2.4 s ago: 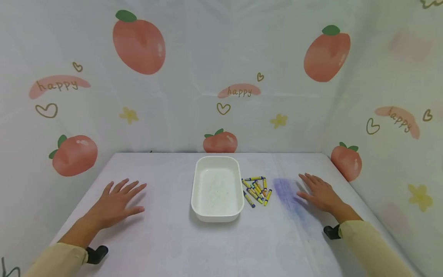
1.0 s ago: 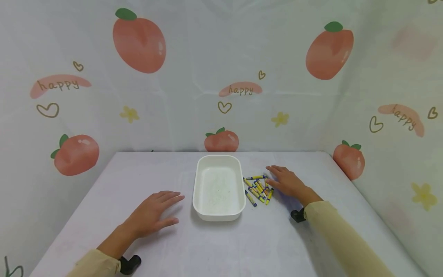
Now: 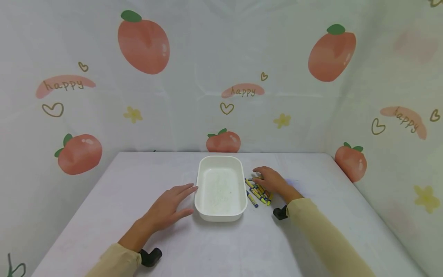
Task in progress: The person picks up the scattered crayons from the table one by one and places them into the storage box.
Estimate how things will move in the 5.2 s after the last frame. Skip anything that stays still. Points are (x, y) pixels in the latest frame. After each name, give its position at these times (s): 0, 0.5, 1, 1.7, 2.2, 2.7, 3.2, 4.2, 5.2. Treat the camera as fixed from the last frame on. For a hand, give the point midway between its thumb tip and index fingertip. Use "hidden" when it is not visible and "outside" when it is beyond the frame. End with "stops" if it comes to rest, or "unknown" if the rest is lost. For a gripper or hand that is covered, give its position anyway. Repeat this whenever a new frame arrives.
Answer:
gray crayon with yellow wrapper: (255, 178) (255, 178) (256, 178) (253, 174) (248, 167) (242, 159) (236, 160) (223, 169) (219, 184)
left hand: (193, 200) (197, 195) (196, 194) stops
right hand: (251, 176) (249, 179) (249, 181) (251, 175) (248, 165) (242, 155) (232, 154) (215, 167) (213, 177)

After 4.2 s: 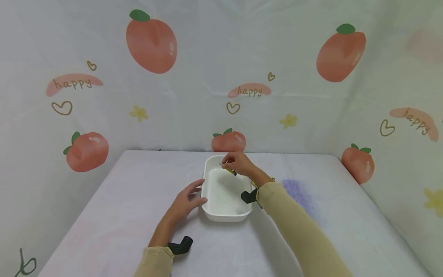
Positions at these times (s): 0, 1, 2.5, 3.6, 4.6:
gray crayon with yellow wrapper: (229, 169) (225, 184) stops
peach crayon with yellow wrapper: (256, 184) (256, 184) (256, 184) (255, 183) (258, 170)
right hand: (220, 166) (218, 176) (251, 169) (250, 182) (253, 166)

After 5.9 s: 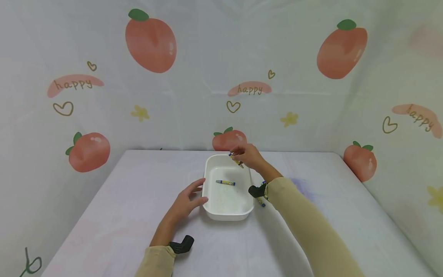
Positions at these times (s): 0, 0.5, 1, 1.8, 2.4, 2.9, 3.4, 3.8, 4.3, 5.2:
peach crayon with yellow wrapper: (236, 160) (229, 167) (228, 172) (227, 177) stops
right hand: (230, 156) (221, 165) (221, 171) (231, 163) (247, 165) (259, 171) (267, 173) (270, 176) (272, 179) (271, 174)

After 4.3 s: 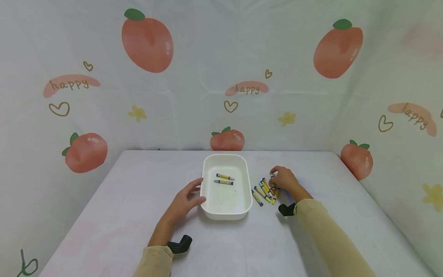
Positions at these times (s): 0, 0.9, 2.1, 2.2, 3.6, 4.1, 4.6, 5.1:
crayon with yellow wrapper: (273, 181) (272, 176) (256, 162) (253, 159) (224, 170) (224, 179) stops
right hand: (269, 178) (269, 173) (251, 158) (247, 157) (219, 170) (219, 173) (222, 167) (233, 166)

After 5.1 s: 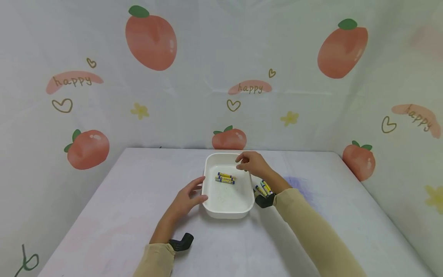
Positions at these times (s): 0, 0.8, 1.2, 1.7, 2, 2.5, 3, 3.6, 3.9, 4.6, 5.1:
yellow crayon: (278, 195) (278, 195) (278, 195) (278, 195) (277, 197) (281, 202) (282, 195) (279, 183) (271, 175) (242, 164) (231, 169)
right hand: (235, 166) (257, 173) (266, 180) (272, 189) (276, 194) (280, 202) (282, 198) (276, 181) (267, 173) (239, 164) (226, 169)

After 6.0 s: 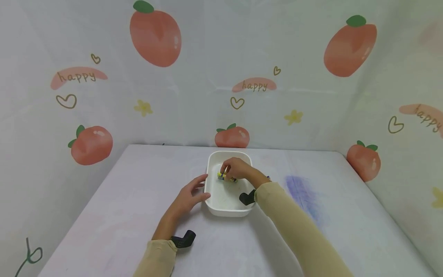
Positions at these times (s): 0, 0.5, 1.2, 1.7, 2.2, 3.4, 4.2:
right hand: (221, 177) (224, 172) (241, 169) (256, 172) (267, 178) stops

